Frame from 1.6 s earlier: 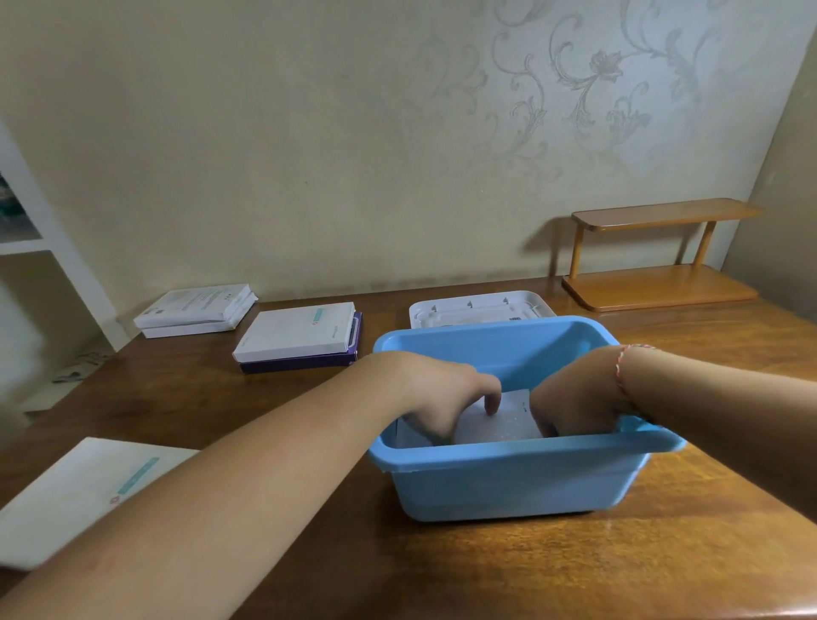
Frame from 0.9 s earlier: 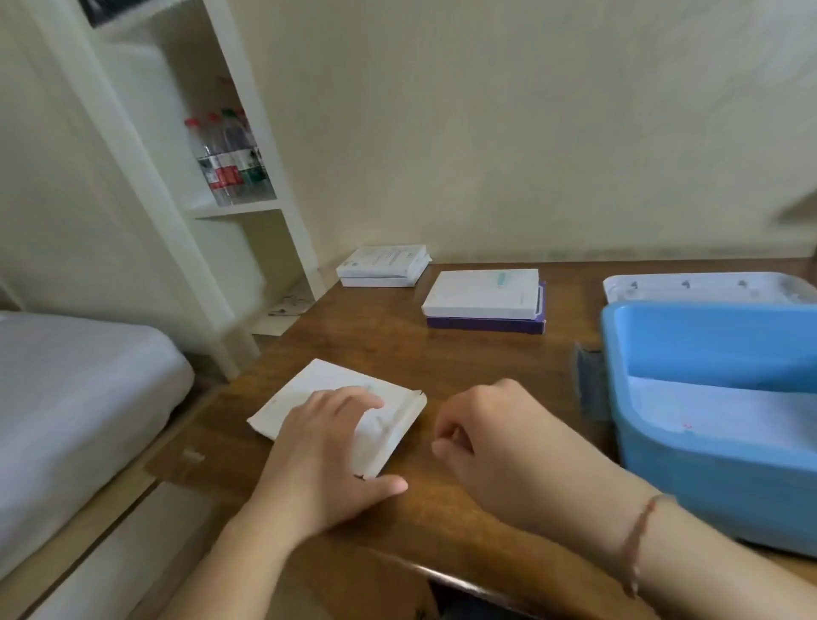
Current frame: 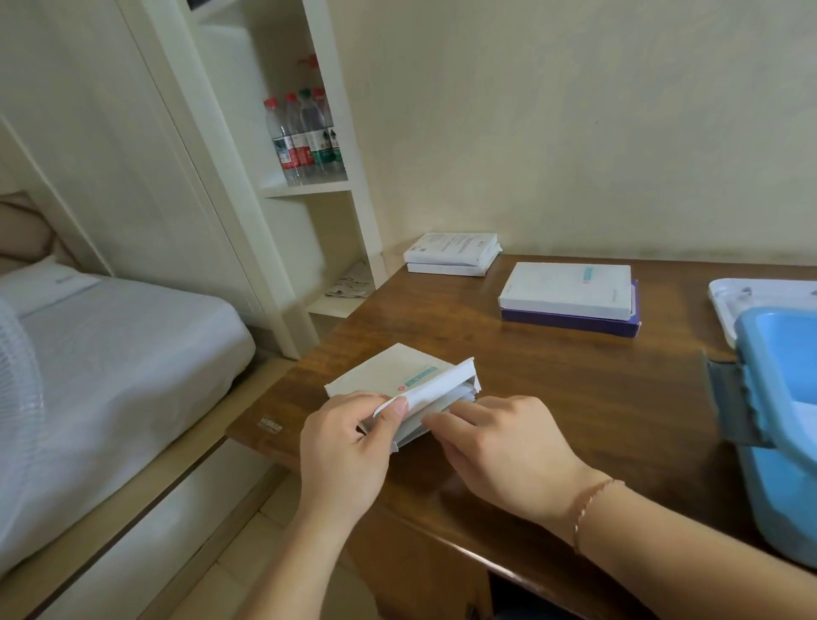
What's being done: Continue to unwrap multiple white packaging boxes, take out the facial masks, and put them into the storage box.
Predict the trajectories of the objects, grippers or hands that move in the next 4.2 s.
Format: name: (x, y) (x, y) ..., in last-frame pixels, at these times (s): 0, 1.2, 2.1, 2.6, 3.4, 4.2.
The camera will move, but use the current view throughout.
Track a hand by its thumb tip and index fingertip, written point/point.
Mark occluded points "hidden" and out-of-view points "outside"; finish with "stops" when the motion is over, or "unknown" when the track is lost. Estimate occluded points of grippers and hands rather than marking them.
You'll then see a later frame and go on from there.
white mask packaging box with teal label: (398, 387) (408, 399) (410, 399) (387, 394) stops
white facial mask sachet: hidden (435, 460) (486, 453) (540, 325) outside outside
left hand: (403, 396)/(406, 404) (423, 453)/(421, 430) (472, 429)/(471, 413) (524, 324)/(520, 288) outside outside
right hand: (444, 432)/(436, 430) (476, 465)/(478, 464) (538, 427)/(535, 429) (613, 326)/(620, 271) outside outside

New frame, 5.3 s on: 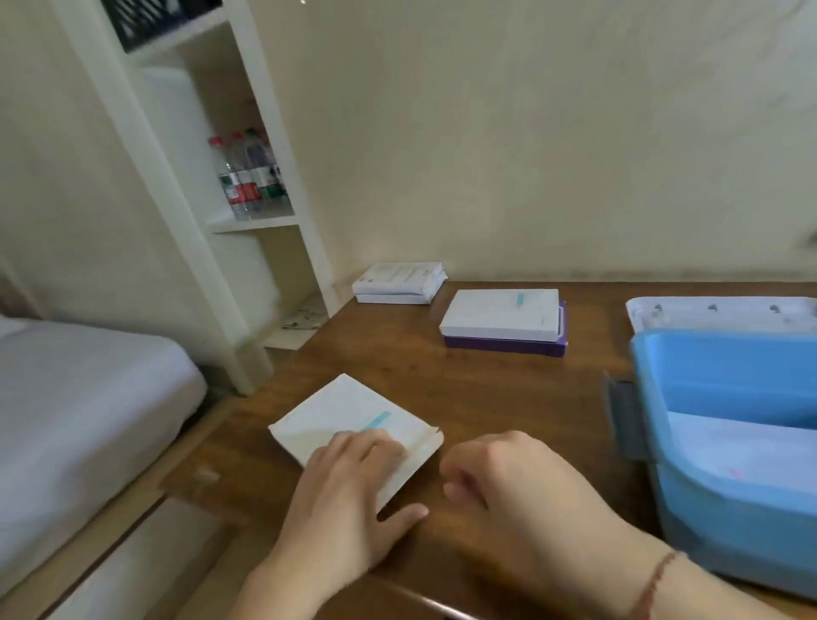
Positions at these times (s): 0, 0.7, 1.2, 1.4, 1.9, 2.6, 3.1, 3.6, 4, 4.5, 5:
white mask packaging box with teal label: (355, 432) (340, 417) (343, 417) (336, 417) (330, 421) (363, 431) (363, 431) (363, 431) (363, 431) (363, 431) (344, 427)
white facial mask sachet: hidden hidden (353, 480) (369, 487) (405, 474) (449, 398) outside (777, 451) (779, 459) (764, 462) (711, 451)
left hand: (438, 498)/(415, 433) (339, 427)/(334, 441) (338, 433)/(331, 439) (349, 444)/(341, 449) (415, 494)/(413, 443) (336, 304)/(348, 275) (717, 295)/(736, 263) (660, 367)/(682, 370) (702, 431)/(693, 406) (695, 439)/(676, 417) (402, 492)/(387, 426)
right hand: (441, 471)/(443, 483) (385, 468)/(369, 466) (393, 487)/(384, 480) (405, 488)/(401, 484) (432, 457)/(434, 467) (515, 435)/(523, 380) outside outside outside/(804, 408) outside/(788, 428) (446, 499)/(438, 477)

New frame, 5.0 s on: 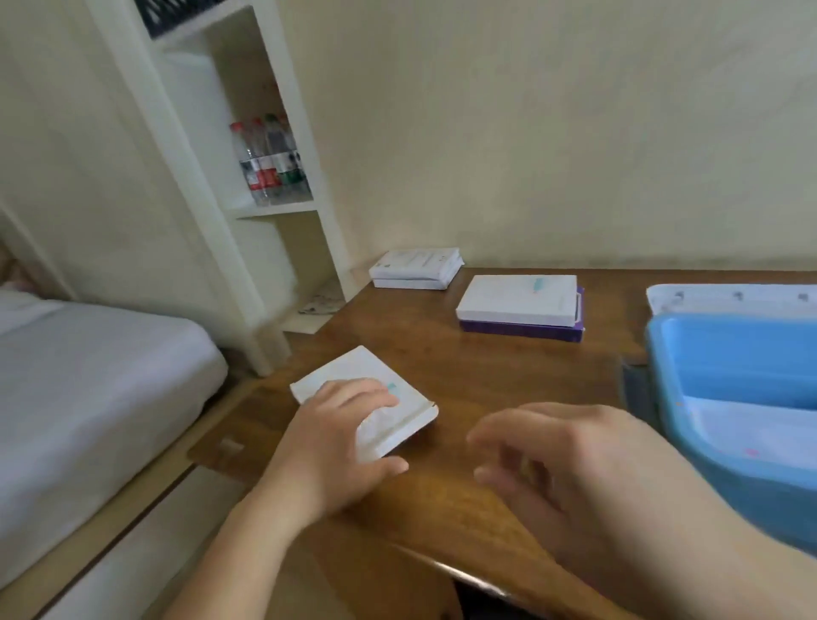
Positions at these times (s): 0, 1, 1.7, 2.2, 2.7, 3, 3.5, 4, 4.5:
white mask packaging box with teal label: (366, 399) (343, 396) (339, 396) (362, 420) stops
white facial mask sachet: hidden hidden (402, 450) (407, 362) (511, 333) (734, 327) (768, 427) (756, 441) (742, 435)
left hand: (420, 462)/(406, 402) (342, 412)/(342, 415) (373, 470)/(387, 422) (386, 365)/(369, 333) (453, 239)/(451, 169) (677, 249)/(717, 194) (736, 353)/(725, 352) (714, 378)/(721, 366) (774, 396)/(764, 362)
right hand: (465, 462)/(457, 443) (410, 455)/(405, 450) (436, 447)/(437, 454) (443, 396)/(451, 367) (614, 373)/(591, 336) outside outside outside outside

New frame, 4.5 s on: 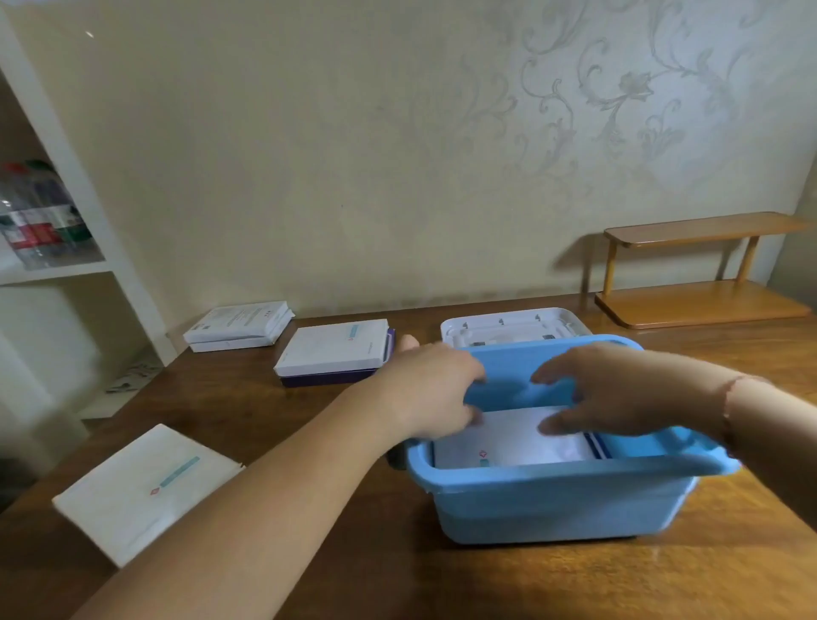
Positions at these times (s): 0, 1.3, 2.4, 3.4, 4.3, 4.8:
white mask packaging box with teal label: (144, 491) (114, 485) (138, 482) (152, 484) stops
white facial mask sachet: hidden hidden (184, 549) (379, 359) (500, 442) (501, 431)
left hand: (486, 407)/(485, 380) (57, 497)/(77, 497) (102, 508)/(112, 503) (312, 315)/(313, 293) (448, 401)/(455, 401) (465, 369)/(468, 340)
right hand: (530, 422)/(517, 372) (127, 542)/(120, 516) (182, 548)/(167, 545) (445, 345)/(434, 334) (531, 436)/(516, 405) (479, 370)/(467, 337)

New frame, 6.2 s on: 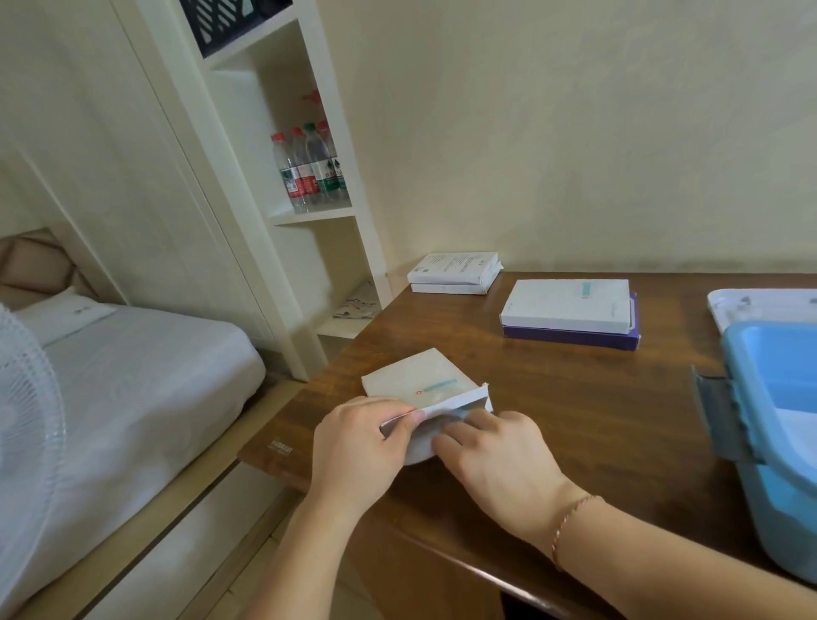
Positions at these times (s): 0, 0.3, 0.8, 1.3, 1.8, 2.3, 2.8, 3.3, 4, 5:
white mask packaging box with teal label: (424, 390) (416, 385) (476, 387) (476, 387) (476, 387) (476, 387) (476, 387) (434, 376) (414, 364) (427, 369)
white facial mask sachet: (423, 445) (451, 453) (467, 384) (612, 368) outside outside outside outside stops
left hand: (421, 407)/(419, 408) (402, 435)/(416, 405) (475, 389)/(461, 365) (527, 299)/(501, 251) outside (781, 375)/(798, 373) (790, 402)/(791, 396) (511, 412)/(503, 355) (385, 340)/(405, 332) (398, 321)/(400, 311)
right hand: (471, 483)/(464, 470) (494, 489)/(491, 486) (532, 406)/(579, 310) (707, 397)/(721, 396) outside outside outside (692, 526)/(655, 442) (512, 333)/(505, 316) (476, 303)/(470, 290)

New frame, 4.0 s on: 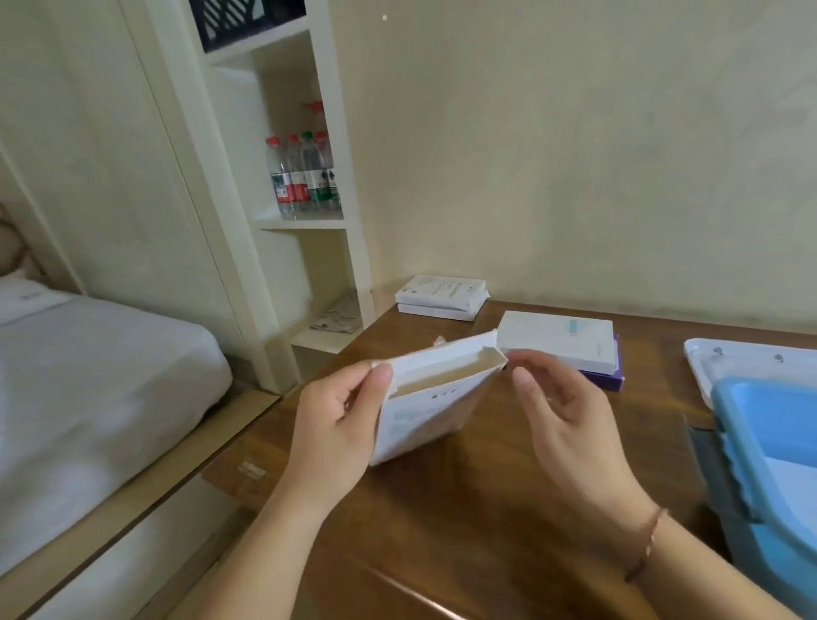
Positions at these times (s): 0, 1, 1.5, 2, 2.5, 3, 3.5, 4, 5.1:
left hand: (390, 369)/(409, 362) (399, 348)/(403, 338) (392, 340)/(399, 337) (403, 349)/(403, 344) (401, 349)/(401, 347) (414, 358)/(434, 331) (416, 366)/(438, 340) (418, 369)/(441, 345) (444, 343)/(435, 345)
right hand: (516, 370)/(507, 351) (481, 336)/(479, 323) (482, 333)/(477, 338) (481, 340)/(475, 345) (452, 327)/(435, 328) (448, 314)/(447, 323) (469, 311)/(457, 305) (447, 316)/(453, 344) (441, 388)/(436, 382)

